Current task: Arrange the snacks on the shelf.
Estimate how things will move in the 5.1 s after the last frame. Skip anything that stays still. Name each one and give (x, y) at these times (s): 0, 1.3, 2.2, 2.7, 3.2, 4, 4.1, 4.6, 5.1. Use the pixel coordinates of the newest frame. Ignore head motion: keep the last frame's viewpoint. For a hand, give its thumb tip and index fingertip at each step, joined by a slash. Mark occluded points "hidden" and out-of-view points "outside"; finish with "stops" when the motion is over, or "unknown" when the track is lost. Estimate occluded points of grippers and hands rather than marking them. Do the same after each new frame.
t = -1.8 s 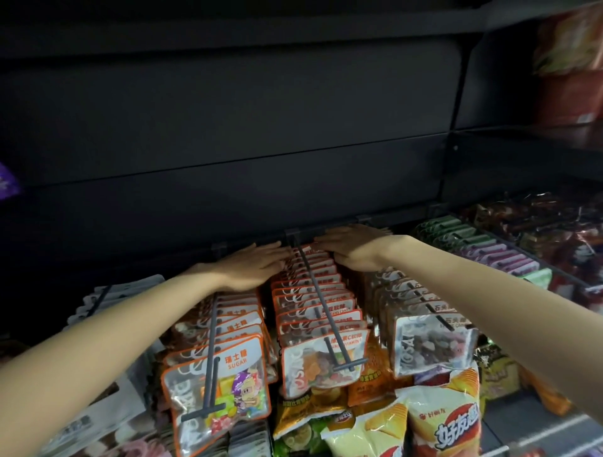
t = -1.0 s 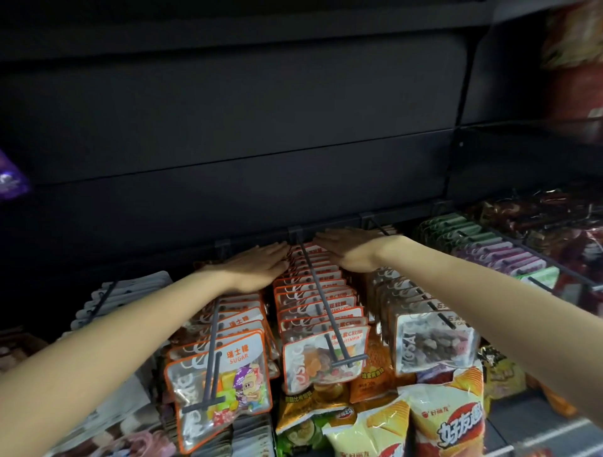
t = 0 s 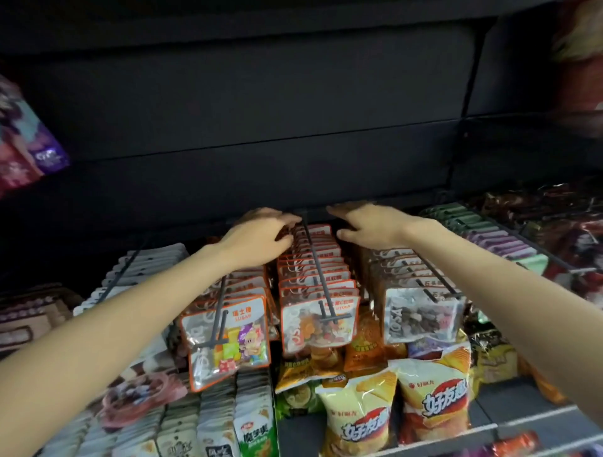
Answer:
row of orange-edged gummy pouches: (316, 291) (314, 295) (316, 295) (316, 295) (315, 296) (288, 299) stops
row of orange Swiss candy pouches: (227, 318) (227, 318) (227, 318) (227, 318) (227, 318) (227, 318) (227, 318) (220, 311) (218, 305)
left hand: (294, 232)/(302, 214) (314, 315)/(277, 279) (302, 270)/(295, 252) (305, 269)/(294, 251) (301, 262)/(295, 252) (201, 297)/(209, 268) (127, 327)/(138, 292) (234, 342)/(176, 289) (237, 356)/(181, 299)
right hand: (332, 229)/(326, 204) (332, 313)/(345, 265) (320, 262)/(323, 251) (319, 257)/(322, 241) (318, 255)/(319, 245) (309, 255)/(294, 233) (287, 286)/(269, 261) (233, 338)/(245, 278) (204, 348)/(252, 284)

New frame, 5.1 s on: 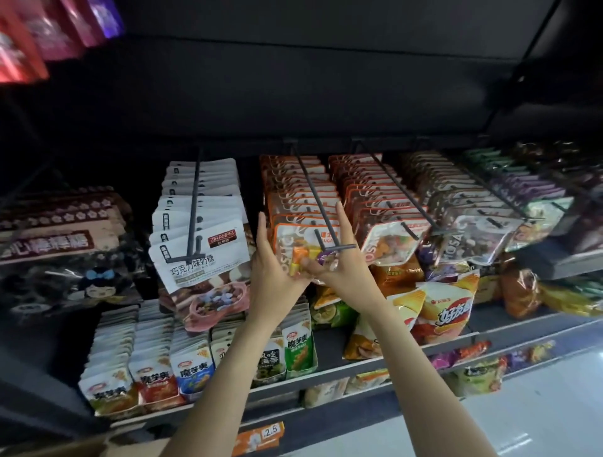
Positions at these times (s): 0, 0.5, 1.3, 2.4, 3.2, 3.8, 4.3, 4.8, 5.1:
row of orange Swiss candy pouches: (303, 220) (306, 223) (307, 231) (305, 233) (303, 233) (316, 227) (311, 223) (310, 224) (307, 229)
left hand: (322, 267)/(264, 211) (324, 274)/(273, 208) (296, 210)/(285, 187) (292, 182)/(284, 184) (291, 174)/(282, 155) (305, 249)/(265, 196) (324, 275)/(273, 223) (312, 274)/(267, 224) (309, 281)/(267, 231)
right hand: (297, 258)/(337, 202) (318, 264)/(343, 197) (311, 198)/(310, 183) (319, 185)/(319, 172) (311, 179)/(311, 155) (363, 241)/(363, 207) (330, 274)/(341, 232) (334, 277)/(344, 235) (369, 267)/(365, 240)

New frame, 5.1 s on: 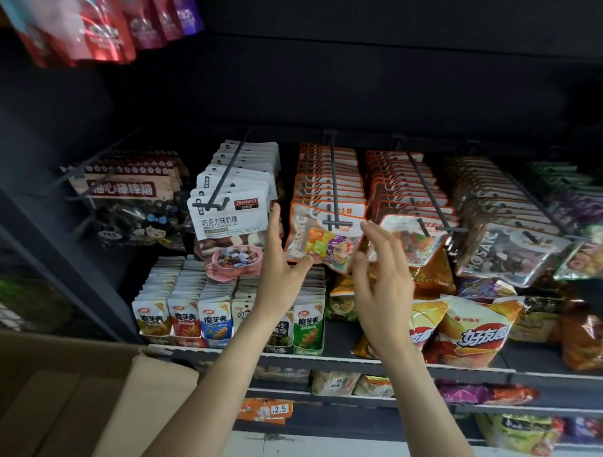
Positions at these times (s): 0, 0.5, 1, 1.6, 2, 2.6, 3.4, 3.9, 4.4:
row of white chocolate milk candy pouches: (234, 212) (247, 211) (261, 213) (259, 214) (258, 214) (256, 216) (254, 220) (254, 220) (247, 221)
left hand: (311, 254)/(281, 203) (202, 237)/(153, 196) (210, 228)/(186, 189) (220, 222)/(194, 180) (225, 217)/(204, 152) (201, 171)/(201, 151) (201, 160)/(214, 151) (206, 166)/(223, 160) (208, 165)/(223, 155)
right hand: (363, 248)/(365, 223) (233, 245)/(257, 202) (220, 235)/(275, 202) (219, 236)/(265, 185) (252, 168)/(252, 149) (251, 167)/(251, 160) (266, 164)/(257, 165) (243, 173)/(251, 162) (230, 179)/(256, 166)

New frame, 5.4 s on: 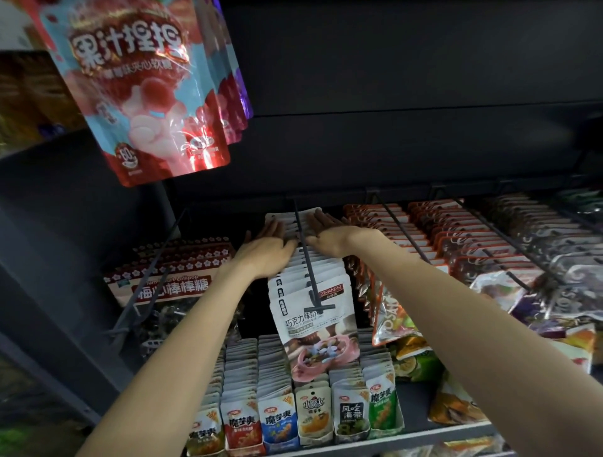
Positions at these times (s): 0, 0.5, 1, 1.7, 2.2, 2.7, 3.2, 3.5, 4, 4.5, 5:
row of white chocolate milk candy pouches: (311, 297) (307, 298) (307, 301) (307, 297) (309, 294) (309, 289) (309, 290) (308, 290) (308, 287) (308, 288) (315, 285)
left hand: (292, 238)/(282, 220) (287, 233)/(280, 219) (287, 224)/(282, 209) (258, 277)/(244, 235) (311, 332)/(269, 278) (303, 326)/(268, 281) (307, 336)/(270, 285) (309, 334)/(267, 281) (310, 338)/(267, 284) (315, 349)/(265, 290) (180, 364)/(147, 333)
right hand: (303, 236)/(310, 214) (302, 225)/(308, 208) (303, 227)/(309, 208) (349, 282)/(364, 221) (311, 339)/(345, 288) (313, 331)/(353, 285) (317, 337)/(355, 287) (317, 333)/(359, 282) (314, 331)/(359, 281) (319, 341)/(360, 288) (247, 357)/(247, 324)

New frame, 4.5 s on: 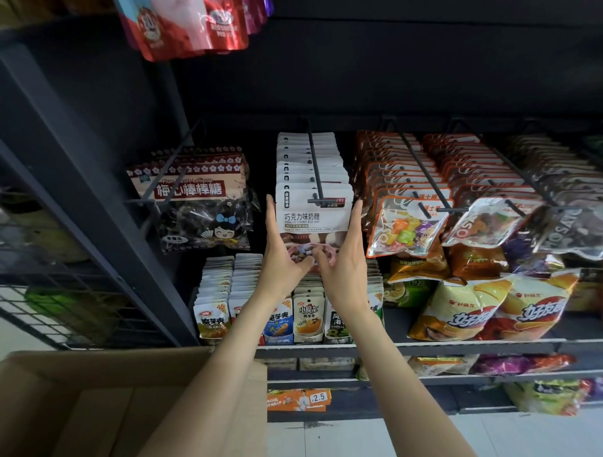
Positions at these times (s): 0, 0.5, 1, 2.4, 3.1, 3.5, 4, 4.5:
left hand: (314, 254)/(274, 195) (197, 244)/(169, 214) (217, 233)/(179, 195) (161, 201)/(141, 172) (154, 198)/(146, 177) (153, 197)/(149, 177) (150, 209)/(144, 183) (152, 211)/(140, 180)
right hand: (319, 247)/(362, 199) (255, 242)/(256, 215) (224, 205)/(230, 159) (192, 157)/(191, 148) (194, 153)/(191, 145) (191, 158)/(198, 138) (191, 203)/(191, 166) (187, 196)/(188, 160)

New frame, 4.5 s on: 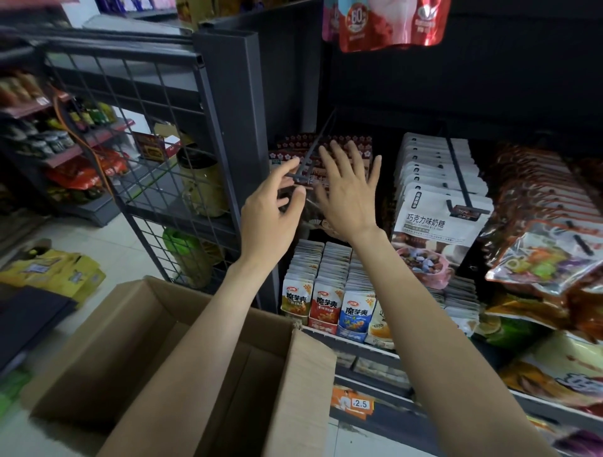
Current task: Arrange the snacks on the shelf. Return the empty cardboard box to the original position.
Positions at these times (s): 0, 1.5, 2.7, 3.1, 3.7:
empty cardboard box: (193, 377) (193, 377) outside hidden hidden
left hand: (300, 186)/(296, 157) (229, 291)/(218, 273) outside unknown
right hand: (317, 178)/(326, 146) (303, 289)/(315, 274) outside outside outside

